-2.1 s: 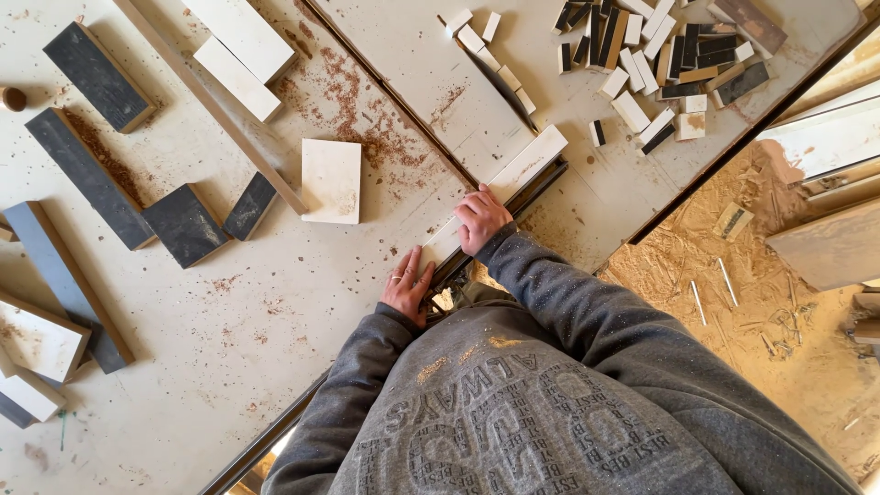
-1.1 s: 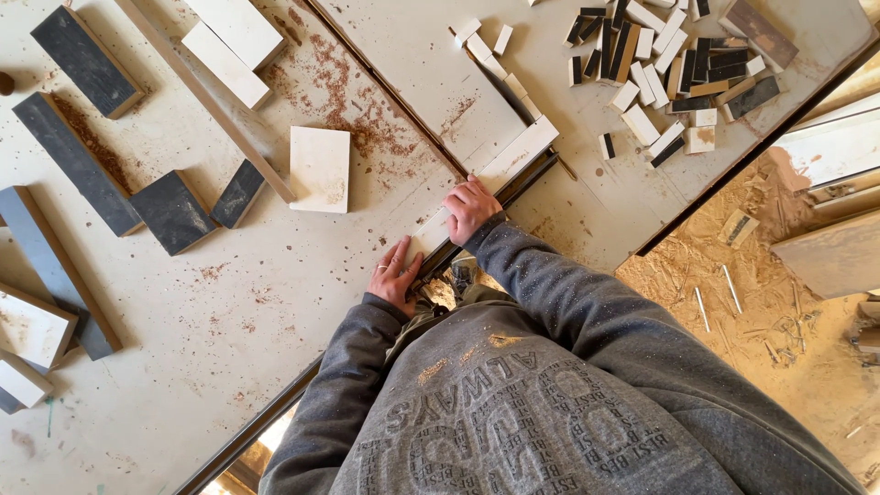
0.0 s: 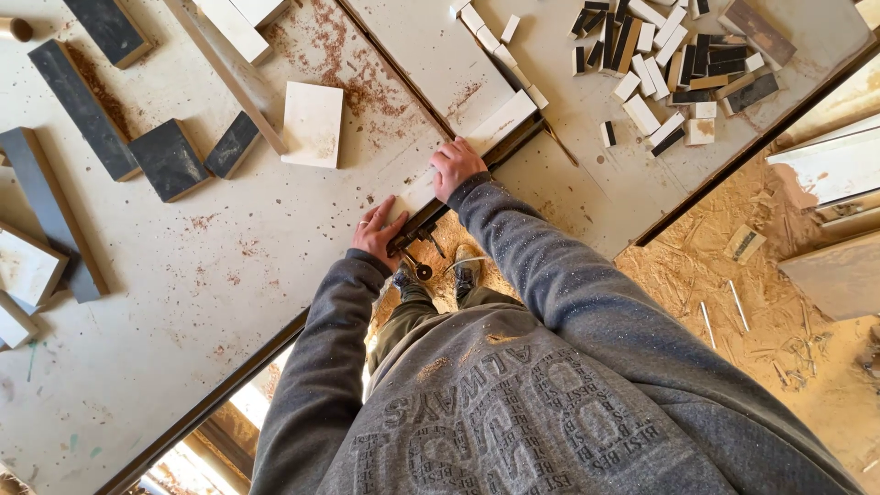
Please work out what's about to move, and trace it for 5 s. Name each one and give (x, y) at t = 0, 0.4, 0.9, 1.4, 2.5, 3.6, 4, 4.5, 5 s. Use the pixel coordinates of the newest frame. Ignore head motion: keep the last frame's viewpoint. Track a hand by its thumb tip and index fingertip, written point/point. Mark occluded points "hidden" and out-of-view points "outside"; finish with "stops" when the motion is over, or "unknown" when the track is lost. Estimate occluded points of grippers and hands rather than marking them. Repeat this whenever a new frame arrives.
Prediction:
long white wooden strip: (459, 158) (459, 161) (462, 167) (468, 164) (470, 159) (463, 161) (457, 160) (453, 162) (458, 179)
left hand: (398, 254)/(407, 214) (397, 256)/(406, 218) (393, 262)/(393, 219) (387, 264)/(401, 225) (392, 261)/(399, 224) (393, 261)/(397, 225) (392, 254)/(396, 223) (393, 255)/(396, 221) (388, 274)/(397, 237)
right hand: (442, 165)/(437, 166) (442, 167)/(437, 170) (444, 180)/(438, 180) (442, 182)/(435, 177) (440, 180)/(434, 176) (437, 178)/(431, 175) (436, 174)/(430, 174) (431, 168)/(427, 169) (439, 191)/(433, 191)

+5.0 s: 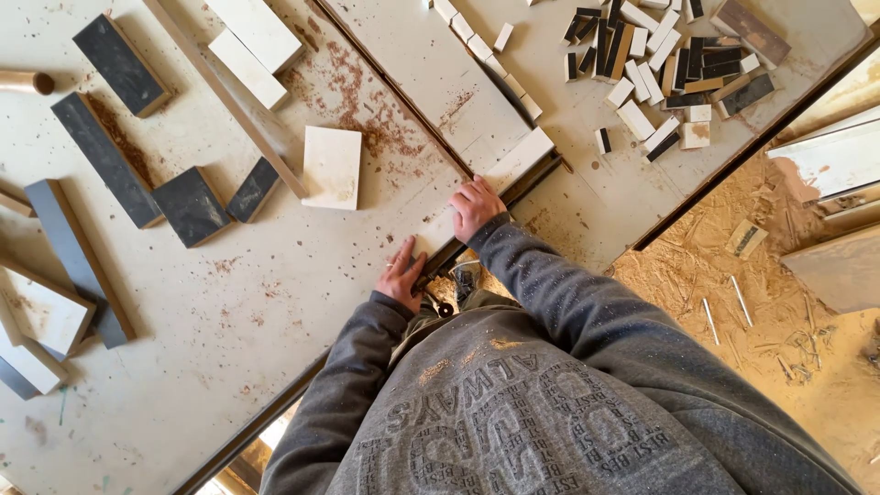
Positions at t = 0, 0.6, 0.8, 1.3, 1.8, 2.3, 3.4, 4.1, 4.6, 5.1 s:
sliding saw table with fence: (230, 217) (222, 216) (222, 215) (223, 215) (224, 216) (223, 215) (224, 230) (216, 227) (211, 229) (209, 232)
left hand: (416, 289)/(424, 253) (411, 292)/(429, 249) (411, 292)/(430, 248) (412, 289)/(429, 246) (411, 291)/(429, 246) (412, 289)/(428, 243) (410, 284)/(425, 239) (408, 297)/(423, 256) (407, 307)/(424, 252) (405, 305)/(425, 249)
right hand: (462, 205)/(456, 205) (459, 212)/(452, 205) (458, 211)/(452, 206) (459, 208)/(452, 205) (456, 208)/(451, 204) (455, 206)/(451, 203) (448, 194)/(442, 196) (453, 215)/(448, 217) (451, 221)/(443, 215) (447, 220)/(440, 216)

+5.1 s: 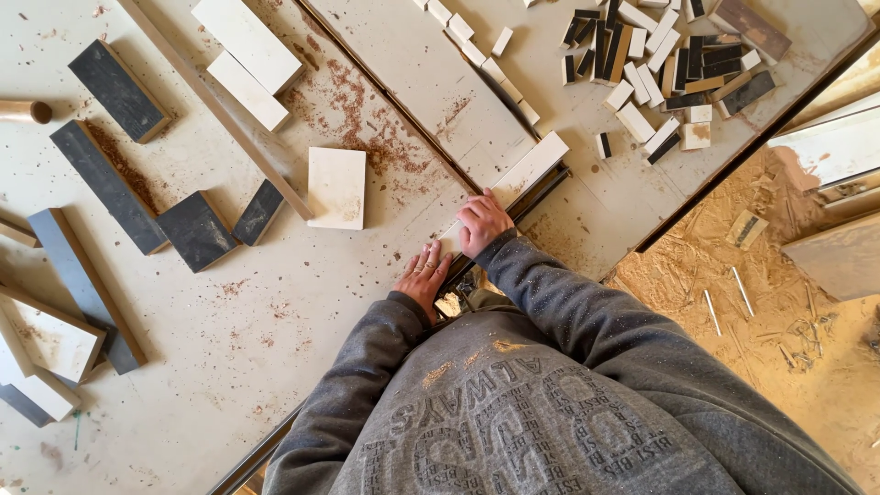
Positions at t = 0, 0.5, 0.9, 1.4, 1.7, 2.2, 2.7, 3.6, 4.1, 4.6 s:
right hand: (469, 222)/(462, 218) (468, 220)/(463, 218) (467, 219)/(462, 219) (465, 218)/(461, 217) (464, 216)/(461, 216) (465, 213)/(460, 214) (461, 206)/(457, 209) (469, 231)/(465, 231) stops

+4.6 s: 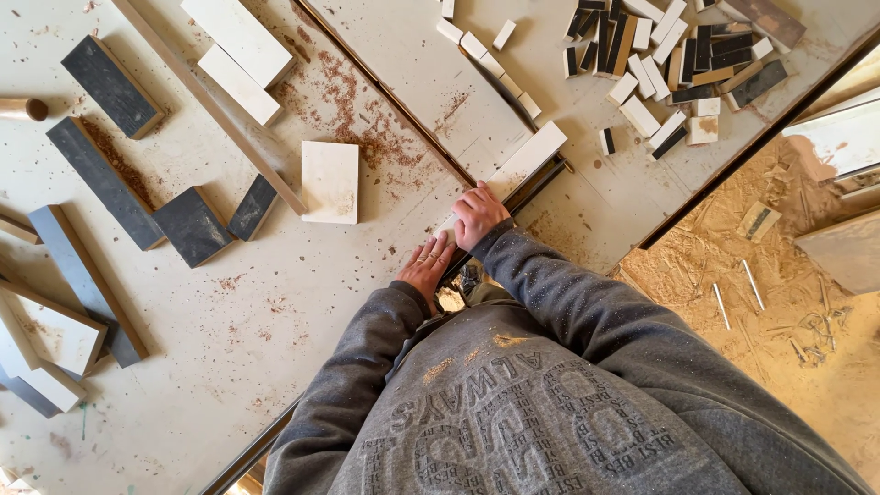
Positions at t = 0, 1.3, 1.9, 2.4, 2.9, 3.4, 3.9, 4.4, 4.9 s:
long white wooden strip: (502, 182) (500, 176) (497, 174) (489, 178) (485, 175) (487, 192) (485, 189) (487, 183) (487, 181)
sliding saw table with fence: (230, 237) (227, 236) (227, 235) (229, 243) (227, 244) (223, 245) (212, 242) stops
left hand: (431, 308)/(452, 241) (428, 303)/(448, 236) (424, 297)/(446, 233) (421, 292)/(444, 231) (417, 290)/(443, 230) (422, 307)/(445, 247) (416, 308)/(442, 245) stops
right hand: (463, 215)/(459, 212) (460, 211)/(457, 208) (459, 207)/(456, 205) (456, 205)/(453, 205) (451, 199)/(449, 202) (457, 216)/(455, 218) (452, 219)/(447, 217) stops

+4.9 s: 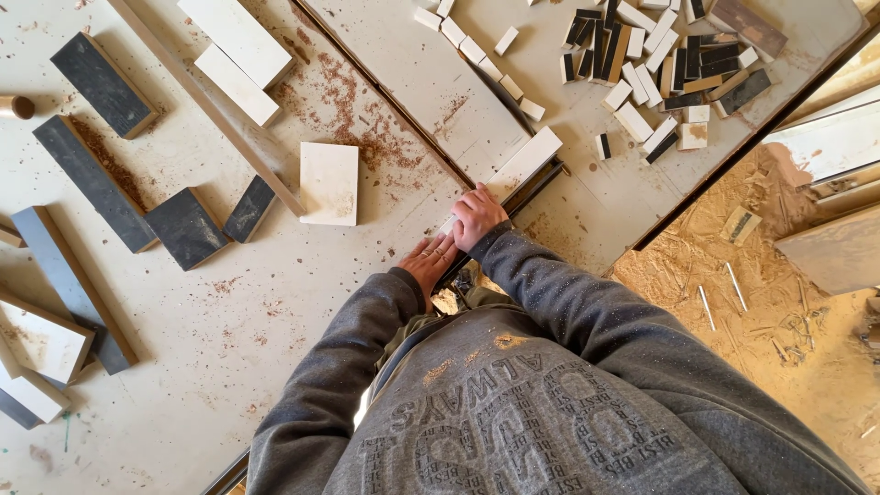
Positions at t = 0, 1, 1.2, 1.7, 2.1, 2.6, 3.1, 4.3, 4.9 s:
long white wooden strip: (500, 182) (501, 178) (502, 176) (497, 177) (492, 179) (493, 185) (503, 200) (506, 184) (508, 180)
left hand: (425, 304)/(457, 240) (426, 302)/(458, 234) (426, 301)/(458, 233) (425, 298)/(457, 231) (429, 288)/(453, 228) (429, 299)/(455, 237) (457, 269)/(447, 240) (472, 250)/(450, 217) (480, 257)/(450, 214)

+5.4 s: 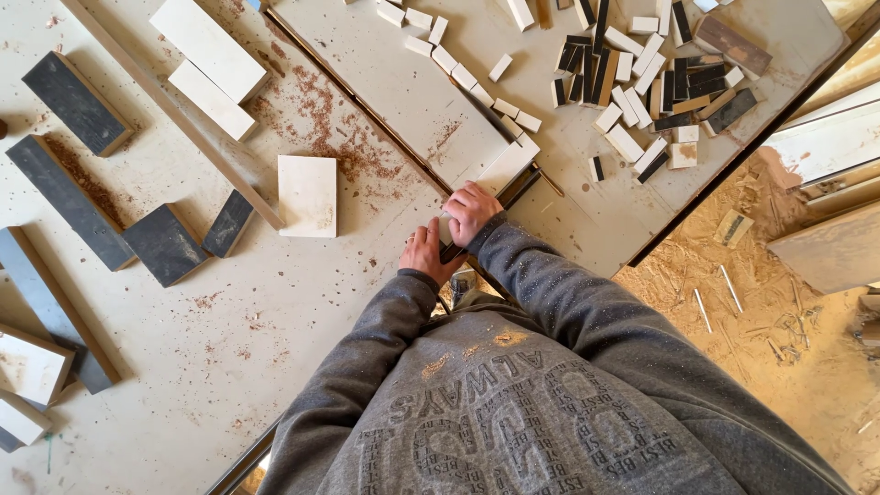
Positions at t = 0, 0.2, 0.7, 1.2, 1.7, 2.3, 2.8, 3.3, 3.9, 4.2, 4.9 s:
long white wooden strip: (488, 182) (487, 182) (480, 178) (481, 188) (496, 185) (495, 186) (497, 184) (494, 182) (487, 185) (485, 182) (489, 200)
sliding saw table with fence: (205, 254) (205, 255) (206, 252) (207, 257) (201, 262) (203, 261) (205, 259) (202, 262) (206, 264) (210, 266) (210, 277)
right hand: (458, 213)/(450, 209) (459, 212)/(450, 210) (455, 203)/(449, 203) (457, 210)/(452, 211) (459, 221)/(448, 217) (459, 221)/(449, 217) (459, 218)/(450, 215) (459, 216)/(452, 216) (459, 214)/(451, 212) (456, 206)/(452, 208) (459, 227)/(454, 227)

